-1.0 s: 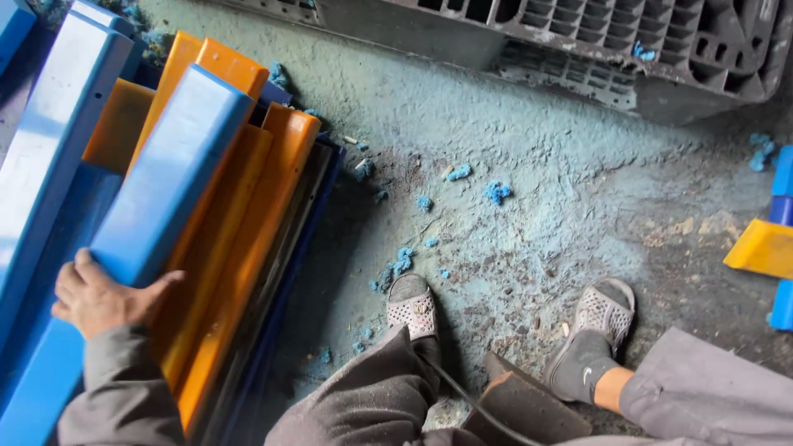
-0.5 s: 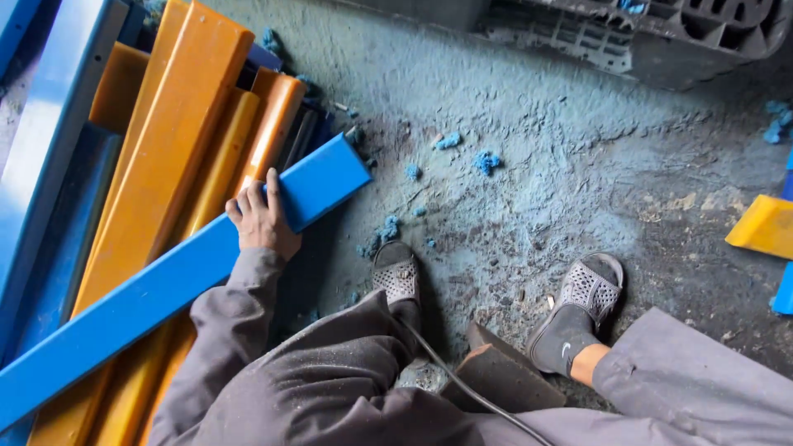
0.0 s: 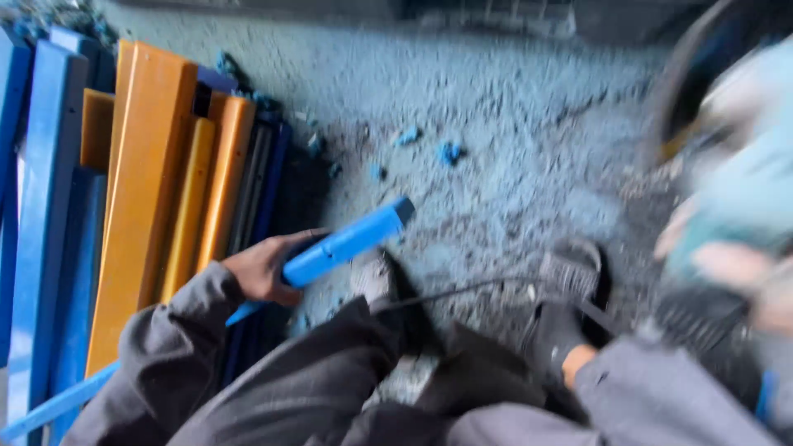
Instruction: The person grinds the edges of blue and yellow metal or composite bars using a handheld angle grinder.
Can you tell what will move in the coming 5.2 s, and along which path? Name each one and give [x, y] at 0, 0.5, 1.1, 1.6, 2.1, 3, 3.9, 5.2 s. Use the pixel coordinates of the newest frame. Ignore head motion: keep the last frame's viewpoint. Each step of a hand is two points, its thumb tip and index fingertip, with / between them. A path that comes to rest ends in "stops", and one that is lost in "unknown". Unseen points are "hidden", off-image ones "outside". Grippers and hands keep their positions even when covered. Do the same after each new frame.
long blue bar: [245, 307] [308, 279] [309, 280] [310, 287] [316, 295] [350, 295] [316, 295] [351, 254]
angle grinder with green disc: [737, 204] [530, 268] [519, 263] [509, 269] [516, 270] [548, 270] [611, 285] [455, 260]
left hand: [301, 308]/[334, 242] [309, 300]/[350, 242] [311, 304]/[351, 244] [314, 306]/[353, 250] [321, 315]/[359, 259] [355, 310]/[385, 259] [304, 307]/[308, 281] [344, 264]/[338, 252]
right hand: [695, 324]/[664, 276] [539, 302]/[518, 256] [523, 284]/[504, 259] [519, 293]/[491, 271] [533, 300]/[504, 272] [553, 306]/[537, 270] [602, 308]/[599, 277] [455, 290]/[483, 243]

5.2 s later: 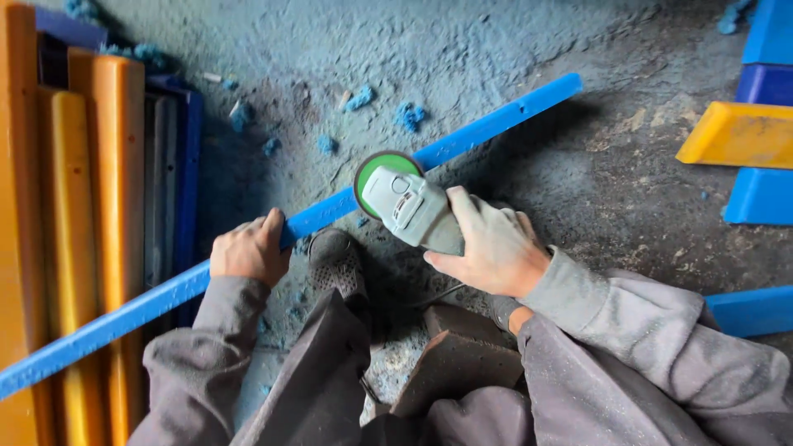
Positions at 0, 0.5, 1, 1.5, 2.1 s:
angle grinder with green disc: [428, 221] [631, 146] [424, 214] [632, 125] [485, 183]
right hand: [433, 254]/[455, 195] [597, 169]/[653, 137] [427, 244]/[454, 191] [599, 148]/[653, 113] [481, 213]/[514, 170]

